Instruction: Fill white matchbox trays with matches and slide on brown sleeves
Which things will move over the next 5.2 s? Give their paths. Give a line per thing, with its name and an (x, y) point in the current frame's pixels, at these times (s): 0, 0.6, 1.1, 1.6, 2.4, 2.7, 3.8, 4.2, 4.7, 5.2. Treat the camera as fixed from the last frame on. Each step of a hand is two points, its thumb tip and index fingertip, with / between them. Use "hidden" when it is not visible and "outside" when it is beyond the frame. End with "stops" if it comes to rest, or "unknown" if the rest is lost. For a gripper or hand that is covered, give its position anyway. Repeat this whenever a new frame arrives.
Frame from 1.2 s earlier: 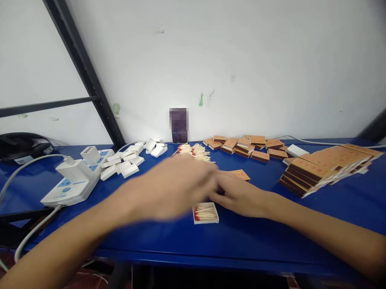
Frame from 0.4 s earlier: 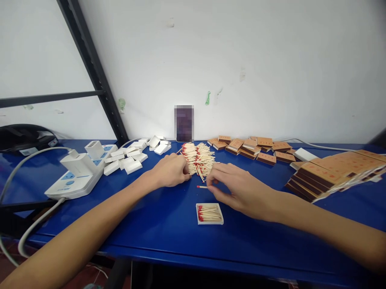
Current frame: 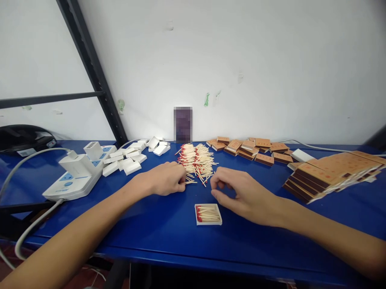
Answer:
red-tipped match: (201, 188) (200, 188) (209, 189) (209, 198) (210, 207) (209, 207) hidden hidden hidden hidden
small bunch of matches: (189, 182) (197, 192) (199, 198) (206, 200) hidden hidden hidden hidden hidden hidden
small bunch of matches: hidden hidden hidden hidden hidden hidden (202, 181) (201, 182) (207, 207) (203, 210)
small bunch of matches: hidden hidden hidden hidden (186, 179) (186, 179) (186, 188) (186, 186) (178, 189) (182, 191)
left hand: (181, 185)/(180, 188) (187, 195)/(187, 196) (201, 199)/(197, 201) (202, 206)/(200, 206) (178, 175)/(179, 176) (180, 179)/(182, 181) (182, 182)/(185, 182) (182, 185)/(184, 185) (171, 191)/(173, 190) (174, 193)/(174, 192)
right hand: (215, 193)/(215, 195) (209, 188)/(211, 193) (215, 182)/(216, 187) (213, 195)/(222, 204) (218, 205)/(224, 214) (218, 204)/(225, 214) (206, 182)/(207, 187) (206, 183)/(207, 187) (216, 206)/(218, 209) (213, 210)/(210, 215)

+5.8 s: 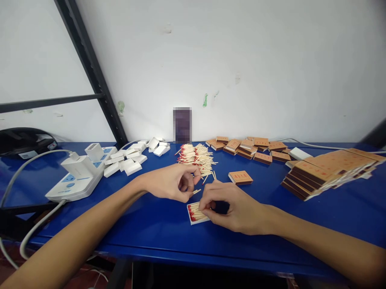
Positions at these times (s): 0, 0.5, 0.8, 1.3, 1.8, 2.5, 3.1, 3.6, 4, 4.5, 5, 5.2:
red-tipped match: hidden hidden hidden (215, 175) (215, 175) (215, 177) (216, 183) (200, 200) hidden hidden hidden hidden
small bunch of matches: hidden hidden hidden hidden hidden hidden hidden hidden (188, 174) (187, 183) (200, 200) hidden
left hand: (189, 198)/(194, 188) (193, 197)/(192, 185) (192, 199)/(193, 187) (193, 199)/(191, 186) (198, 200)/(189, 187) (197, 194)/(195, 189) (195, 200)/(198, 198) (197, 189)/(193, 195) (181, 175)/(185, 176) (183, 181)/(183, 183) (201, 203)/(198, 200) (194, 178)/(193, 179)
right hand: (205, 209)/(204, 215) (216, 211)/(216, 213) (214, 212)/(212, 211) (205, 218)/(208, 208) (205, 220)/(209, 204) (220, 182)/(215, 182) (217, 181)/(219, 186) (205, 203)/(204, 203) (212, 182)/(205, 183) (210, 183)/(210, 189) (212, 172)/(208, 171) (209, 175)/(205, 176)

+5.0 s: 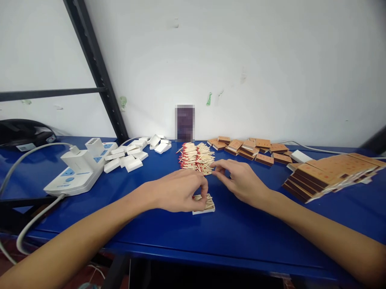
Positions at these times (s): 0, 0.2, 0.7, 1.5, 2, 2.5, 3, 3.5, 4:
red-tipped match: hidden hidden (201, 175) (203, 179) (201, 188) (197, 189) hidden hidden hidden
red-tipped match: hidden hidden (210, 179) (211, 183) (210, 185) (210, 189) (212, 189) (205, 191) hidden
left hand: (204, 201)/(201, 199) (197, 176)/(195, 178) (192, 172)/(193, 173) (200, 181)/(203, 179) (201, 186)/(199, 188) (195, 186)/(191, 189) (205, 203)/(203, 202) (204, 216)/(192, 192) (199, 214)/(189, 199)
right hand: (214, 172)/(210, 170) (211, 174)/(206, 175) (214, 178)/(210, 180) (218, 184)/(220, 187) (217, 184)/(219, 188) (216, 189)/(221, 194) (218, 190)/(223, 196) (209, 192)/(216, 197) (203, 198)/(207, 202)

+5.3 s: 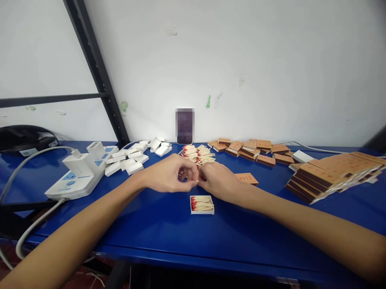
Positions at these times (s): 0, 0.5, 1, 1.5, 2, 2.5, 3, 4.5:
red-tipped match: hidden (193, 180) (197, 177) (194, 184) (207, 190) hidden hidden hidden
red-tipped match: hidden hidden hidden (208, 178) (208, 182) (208, 187) hidden hidden
red-tipped match: hidden hidden hidden hidden hidden (187, 183) (189, 181) (204, 197)
left hand: (192, 184)/(193, 186) (188, 179)/(188, 181) (192, 176)/(192, 176) (188, 183)/(192, 183) (203, 190)/(201, 192) (187, 176)/(187, 178) (185, 181)/(183, 183) (205, 200)/(200, 200)
right hand: (201, 178)/(204, 183) (199, 176)/(202, 181) (213, 178)/(214, 180) (217, 183)/(218, 187) (219, 177)/(220, 180) (216, 193)/(219, 197) (212, 179)/(213, 181) (217, 175)/(219, 179)

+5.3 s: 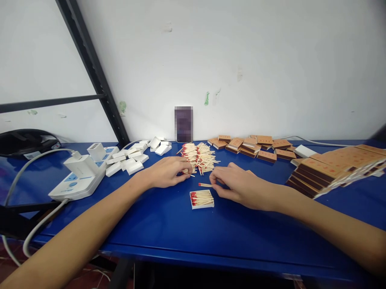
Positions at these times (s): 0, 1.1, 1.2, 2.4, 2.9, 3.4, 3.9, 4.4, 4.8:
white matchbox tray: (202, 199) (201, 200) (202, 200) (200, 199) (200, 199) (200, 198) (209, 188) (208, 189) (209, 192)
left hand: (189, 175)/(188, 177) (198, 200)/(187, 199) (198, 201)/(186, 197) (206, 210)/(201, 196) (205, 206)/(198, 198) (200, 209)/(199, 194) (211, 199)/(208, 184) (195, 172)/(198, 170) (193, 172)/(200, 175)
right hand: (215, 185)/(221, 190) (211, 205)/(207, 205) (211, 206)/(206, 206) (210, 196)/(208, 200) (207, 195)/(205, 198) (210, 215)/(205, 208) (214, 196)/(205, 191) (214, 195)/(202, 186) (214, 198)/(205, 186)

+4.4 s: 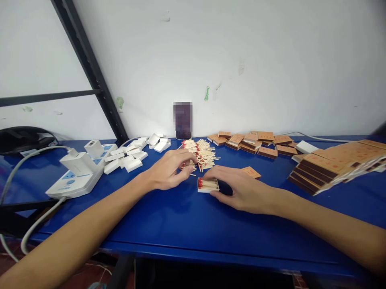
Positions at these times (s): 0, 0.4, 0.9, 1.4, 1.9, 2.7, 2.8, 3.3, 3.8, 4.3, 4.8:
white matchbox tray: (208, 185) (209, 189) (209, 190) (205, 194) (204, 193) (205, 193) (205, 194) stops
brown matchbox sleeve: (250, 173) (250, 173) (250, 173) (250, 173) (250, 173) (250, 173) (250, 173) (250, 173) (250, 173) (234, 192) (230, 194)
left hand: (194, 168)/(197, 166) (193, 169)/(200, 172) (195, 175)/(195, 180) (204, 192)/(192, 188) (205, 204)/(192, 190) (206, 196)/(199, 190) (204, 193)/(200, 190) (201, 187)/(197, 189) (207, 194)/(197, 190) (206, 207)/(200, 190) (207, 205)/(203, 192)
right hand: (214, 192)/(202, 183) (214, 195)/(205, 183) (215, 197)/(205, 186) (212, 201)/(207, 194) (211, 193)/(210, 194) (209, 190)/(209, 193) (210, 190)/(209, 193) (210, 182)/(208, 187) (236, 177)/(226, 173) (235, 203)/(225, 187) (231, 204)/(224, 190)

